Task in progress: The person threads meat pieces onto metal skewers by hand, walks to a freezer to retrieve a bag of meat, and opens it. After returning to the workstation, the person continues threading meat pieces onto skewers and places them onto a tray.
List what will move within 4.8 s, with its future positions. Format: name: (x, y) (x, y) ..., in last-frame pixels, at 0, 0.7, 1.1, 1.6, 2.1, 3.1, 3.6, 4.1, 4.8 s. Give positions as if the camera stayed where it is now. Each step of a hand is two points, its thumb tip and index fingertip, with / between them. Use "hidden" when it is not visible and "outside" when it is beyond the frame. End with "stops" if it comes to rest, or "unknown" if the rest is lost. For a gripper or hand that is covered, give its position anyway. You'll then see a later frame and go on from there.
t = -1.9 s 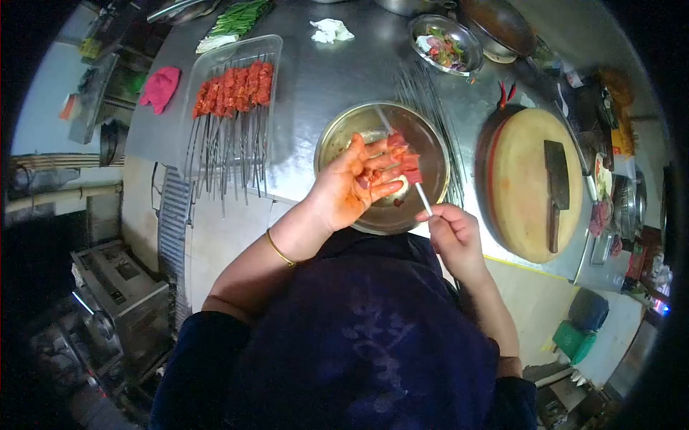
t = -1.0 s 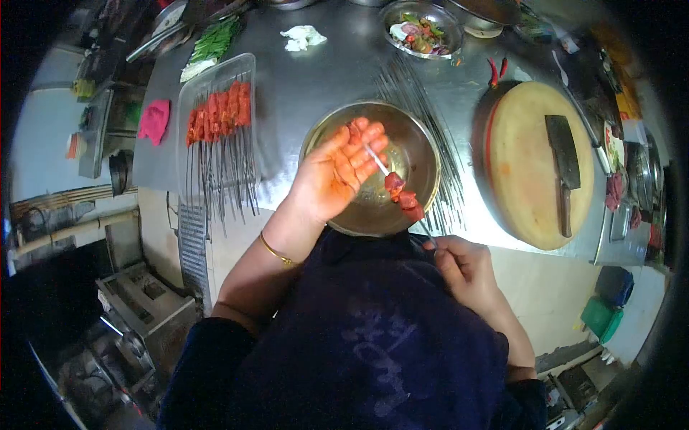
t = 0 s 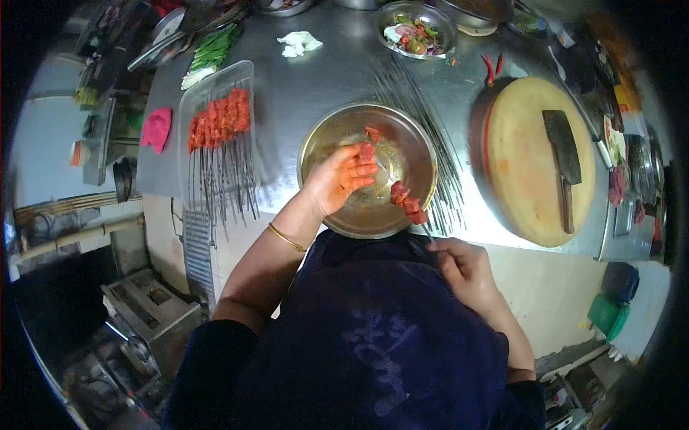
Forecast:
metal skewer with meat: (408, 202) (393, 196) (399, 191) (395, 191) (391, 196) (386, 196) (384, 183) (383, 165) (412, 133)
large marinated meat piece: (367, 153) (351, 147) (365, 147) (357, 146) (350, 147) (342, 144) (368, 159) (361, 130) (392, 98)
left hand: (356, 148)/(367, 150) (343, 143)/(351, 143) (356, 146)/(372, 147) (346, 145)/(358, 143) (339, 143)/(350, 141) (331, 142)/(341, 140) (355, 150)/(370, 151) (377, 161)/(394, 151) (272, 159)/(291, 150)
right hand: (443, 256)/(435, 250) (430, 252)/(422, 247) (429, 243)/(421, 243) (433, 245)/(425, 240) (432, 252)/(423, 245) (424, 253)/(416, 247) (416, 238)/(407, 234) (409, 223)/(396, 220) (433, 199)/(433, 183)

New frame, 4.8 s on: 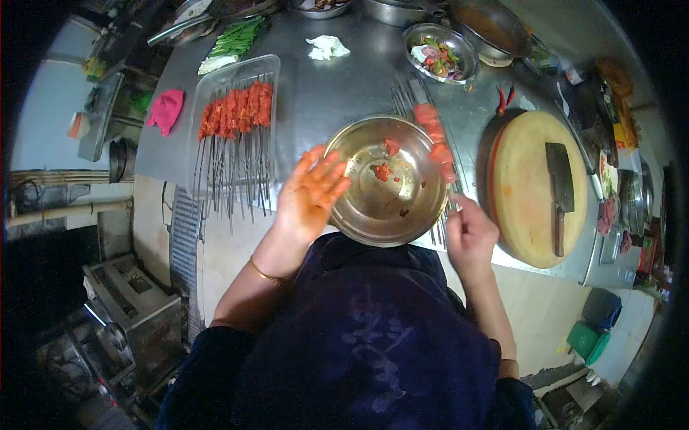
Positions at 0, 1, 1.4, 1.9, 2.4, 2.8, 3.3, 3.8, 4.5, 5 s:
metal skewer with meat: (439, 150) (340, 148) (330, 155) (283, 132) (209, 146) (209, 146) (209, 146) (209, 146) hidden hidden
flat metal skewer: hidden hidden hidden hidden hidden hidden hidden (453, 170) (415, 191) (406, 199)
large marinated meat piece: (426, 116) (307, 98) (298, 110) (245, 74) hidden hidden hidden hidden hidden hidden
small marinated meat piece: (381, 172) (381, 172) (381, 172) (381, 172) (381, 172) (381, 172) (381, 171) (368, 167) (364, 141) (360, 139)
left hand: (304, 156)/(322, 151) (348, 176)/(352, 168) (323, 161)/(334, 148) (297, 162)/(299, 161) (202, 150)/(197, 150) (349, 166)/(357, 153) (387, 175)/(388, 171) (373, 167)/(374, 166) (352, 142)/(363, 137) (349, 136)/(358, 129)
right hand: (452, 213)/(454, 198) (373, 217)/(372, 212) (370, 225)/(368, 221) (375, 218)/(375, 202) (463, 209)/(461, 205) (454, 195)/(458, 194) (466, 181)/(467, 179) (461, 178)/(464, 176) (455, 264)/(445, 246) (450, 270)/(438, 247)

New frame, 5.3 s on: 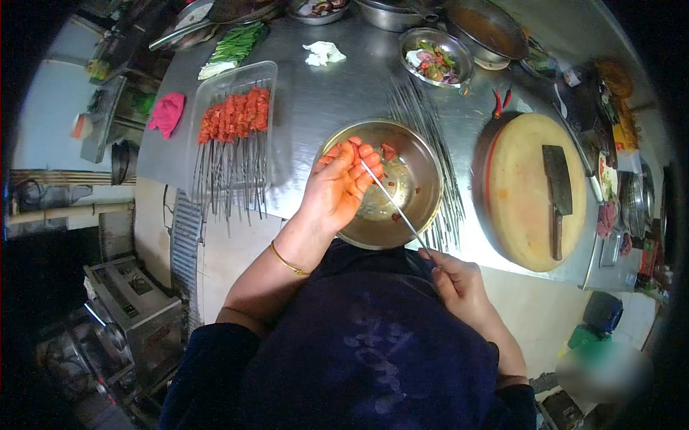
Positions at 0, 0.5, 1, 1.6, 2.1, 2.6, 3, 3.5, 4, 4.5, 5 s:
flat metal skewer: (395, 204) (405, 199) (396, 204) (404, 198) (449, 200) (403, 198) (396, 203) (395, 201) (412, 193) (437, 194) (410, 195)
small marinated meat piece: (354, 152) (368, 143) (359, 150) (396, 179) (452, 213) (418, 228) (413, 232) (410, 231) (422, 217) (445, 222) (424, 227)
small marinated meat piece: hidden hidden hidden hidden (380, 177) (371, 153) (361, 147) (360, 143) (418, 200) (441, 206) (419, 212)
left hand: (344, 146)/(355, 144) (359, 144)/(377, 140) (341, 135)/(354, 135) (388, 170)/(400, 170) (385, 187)/(372, 174) (364, 147)/(375, 146) (350, 138)/(362, 139) (350, 137)/(363, 136) (408, 183)/(419, 189) (384, 162)/(388, 160) (372, 141)/(381, 142)
right hand: (437, 273)/(426, 250) (436, 267)/(423, 250) (429, 272)/(417, 254) (429, 264)/(417, 247) (459, 255)/(450, 242) (438, 263)/(428, 251) (432, 270)/(422, 254) (431, 268)/(422, 253) (434, 255)/(425, 244) (455, 256)/(446, 248) (442, 263)/(432, 252)

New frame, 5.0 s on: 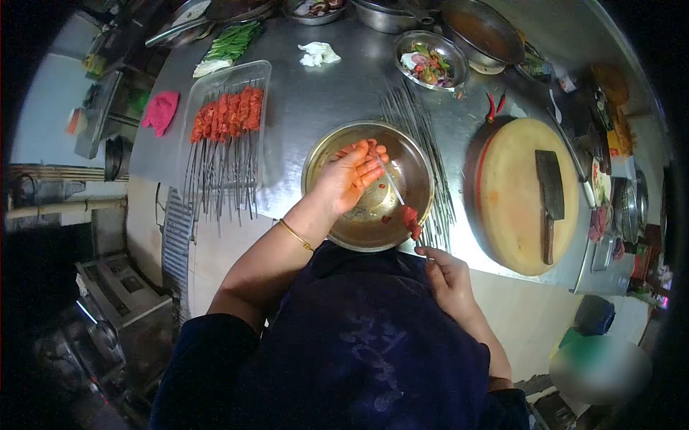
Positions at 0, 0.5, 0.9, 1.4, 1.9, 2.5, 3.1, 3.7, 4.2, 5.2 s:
flat metal skewer: (401, 198) (399, 197) (399, 198) (376, 185) (369, 201) (369, 201) hidden hidden hidden hidden
small marinated meat piece: (415, 230) (415, 230) (415, 229) (387, 201) (375, 213) (375, 213) hidden hidden hidden hidden
small marinated meat piece: (409, 215) (409, 215) (409, 214) (380, 191) (371, 204) (371, 204) hidden hidden hidden hidden
red marinated meat piece: (369, 146) (369, 144) (374, 151) (373, 177) (366, 193) (366, 193) hidden hidden hidden hidden
cleaver with wooden handle: (550, 198) (550, 198) (550, 198) (550, 198) (571, 208) (560, 333) (499, 406) (526, 422) (538, 429) (575, 412)
left hand: (363, 143)/(373, 145) (364, 138)/(371, 142) (367, 144)/(375, 148) (357, 170)/(377, 172) (232, 211)/(244, 201) (495, 343)/(501, 334) (580, 361)/(580, 360) (584, 400)/(583, 401) (596, 385)/(596, 385) (595, 397)/(595, 396)
right hand: (431, 266)/(421, 255) (430, 265)/(422, 252) (431, 261)/(421, 249) (405, 235)/(397, 225) (552, 226)/(566, 217) (535, 351)/(550, 341) (485, 410)/(484, 410) (492, 424)/(487, 425) (532, 429)/outside (571, 413)/(571, 412)

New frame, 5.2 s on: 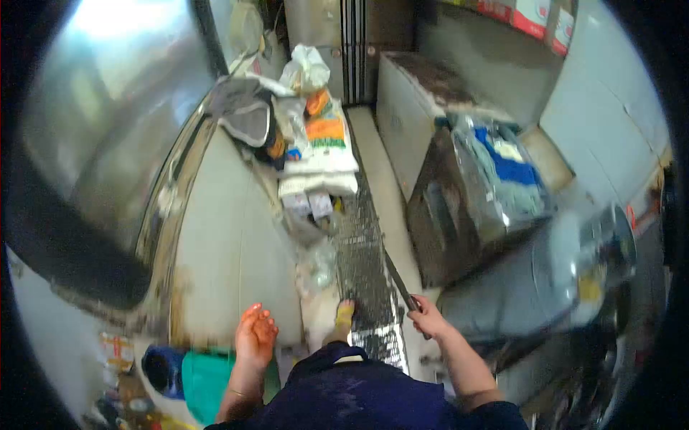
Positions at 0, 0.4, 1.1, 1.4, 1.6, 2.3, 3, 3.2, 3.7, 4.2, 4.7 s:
cleaver with wooden handle: (403, 287) (460, 116) (421, 62) hidden hidden hidden hidden hidden hidden hidden hidden
steel freezer door: (369, 73) (369, 73) (369, 73) (369, 73) (369, 73) (383, 57) (391, 45) stops
white plastic bag: hidden hidden hidden hidden hidden (364, 39) (368, 48) (369, 40) (367, 49) (367, 50) (360, 54)
left hand: (255, 312)/(257, 306) (330, 114)/(332, 114) (346, 54)/(345, 55) (326, 41)/(325, 42) (322, 38)/(322, 39) (339, 40)/(339, 43) (336, 49)/(334, 52) stops
right hand: (410, 315)/(410, 298) (462, 139)/(471, 123) (426, 69)/(426, 66) (419, 55)/(421, 53) (383, 37)/(384, 37) (362, 48)/(369, 46) (366, 51)/(369, 52) (363, 40)/(366, 40) (366, 51)/(369, 51) (361, 50)/(367, 49) (372, 51)/(373, 54)

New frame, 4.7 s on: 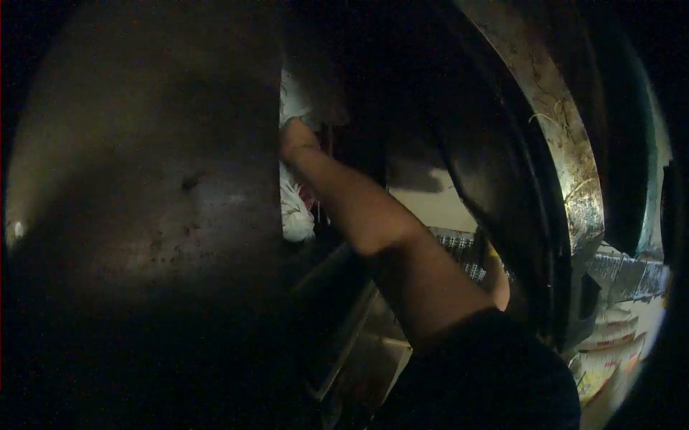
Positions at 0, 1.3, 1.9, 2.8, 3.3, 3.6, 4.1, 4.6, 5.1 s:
left hand: (343, 356)/(342, 347) (513, 335)/(514, 332) unknown

